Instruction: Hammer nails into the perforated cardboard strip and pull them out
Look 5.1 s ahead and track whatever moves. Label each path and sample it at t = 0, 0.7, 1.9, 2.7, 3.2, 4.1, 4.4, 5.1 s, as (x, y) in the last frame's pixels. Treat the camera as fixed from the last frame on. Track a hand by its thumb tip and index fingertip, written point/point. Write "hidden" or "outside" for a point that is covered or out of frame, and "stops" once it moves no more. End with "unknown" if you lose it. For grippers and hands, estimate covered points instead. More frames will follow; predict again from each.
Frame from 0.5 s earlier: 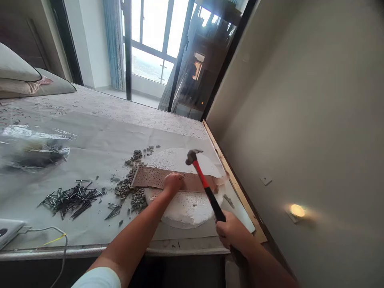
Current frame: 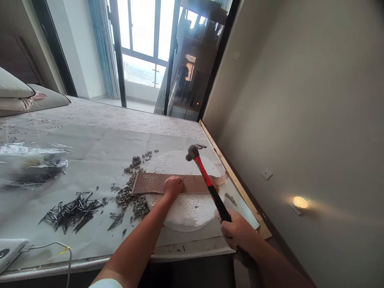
claw hammer with red and black handle: (212, 189) (212, 190) (197, 208) (201, 219) (199, 213) (196, 210) (198, 207) (221, 207)
small steel nail: hidden hidden hidden hidden hidden (145, 191) (169, 187) (185, 175)
left hand: (182, 181)/(183, 183) (182, 182)/(183, 183) (127, 188)/(132, 183) (110, 224)/(112, 222) (109, 219)/(112, 221) (150, 192)/(148, 198) (171, 188)/(168, 198) (188, 175)/(188, 177)
right hand: (220, 231)/(220, 224) (220, 231)/(220, 224) (206, 246)/(208, 238) (203, 255)/(203, 249) (199, 244)/(199, 243) (196, 238)/(195, 237) (198, 224)/(194, 227) (222, 236)/(215, 229)

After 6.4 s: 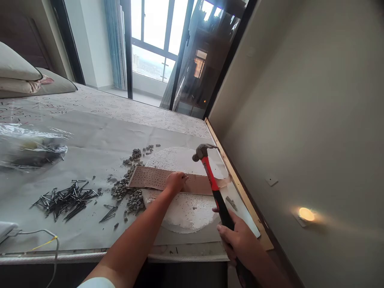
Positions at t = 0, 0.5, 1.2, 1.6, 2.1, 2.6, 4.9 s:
claw hammer with red and black handle: (216, 191) (205, 200) (206, 202) (208, 199) (206, 199) (200, 205) hidden
left hand: (188, 177)/(186, 180) (188, 178)/(186, 181) (187, 179)/(185, 183) (186, 181)/(185, 184) (179, 175)/(180, 174) (177, 173)/(179, 172) (175, 174)/(174, 179)
right hand: (214, 227)/(210, 212) (214, 234)/(207, 220) (214, 236)/(208, 225) (215, 235)/(209, 225) (212, 233)/(207, 225) (210, 239)/(205, 231) unknown

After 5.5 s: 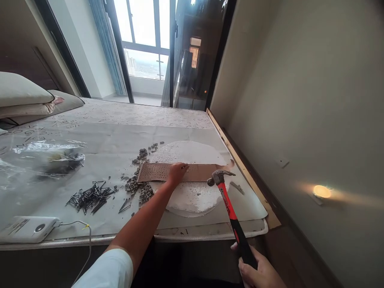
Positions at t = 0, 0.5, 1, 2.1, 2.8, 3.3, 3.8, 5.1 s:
claw hammer with red and black handle: hidden (230, 216) (226, 201) (207, 184) (213, 178) (211, 198) (221, 247) hidden
left hand: (188, 166)/(189, 167) (191, 167)/(191, 170) (191, 168)/(191, 170) (190, 169)/(190, 173) (188, 171)/(190, 170) (181, 163)/(184, 163) (117, 203)/(120, 203) (183, 170)/(184, 170)

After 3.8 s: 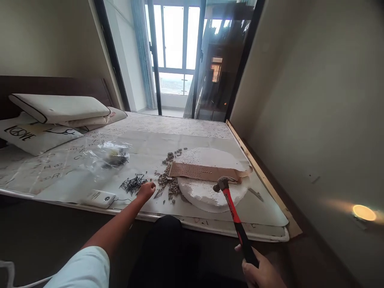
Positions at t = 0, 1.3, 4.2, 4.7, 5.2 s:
claw hammer with red and black handle: (236, 221) hidden (224, 182) (233, 173) (230, 176)
small steel nail: hidden (205, 166) hidden hidden (213, 170)
left hand: (155, 187)/(156, 188) (206, 166)/(207, 167) unknown

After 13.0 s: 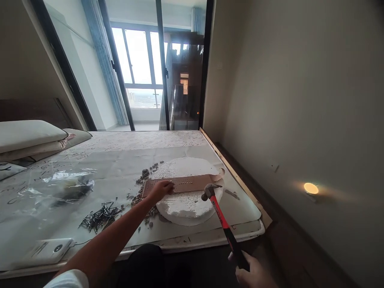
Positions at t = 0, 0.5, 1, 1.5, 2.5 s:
claw hammer with red and black handle: (224, 225) (204, 196) (214, 195) (220, 195) (209, 178)
left hand: (175, 184)/(174, 188) (181, 179)/(180, 183) (193, 177)/(192, 180) (195, 178)/(195, 181) (195, 179)/(195, 183)
right hand: (235, 270)/(229, 262) (214, 220)/(210, 216) (225, 222)/(219, 217) (232, 222)/(226, 216) (217, 204)/(212, 197)

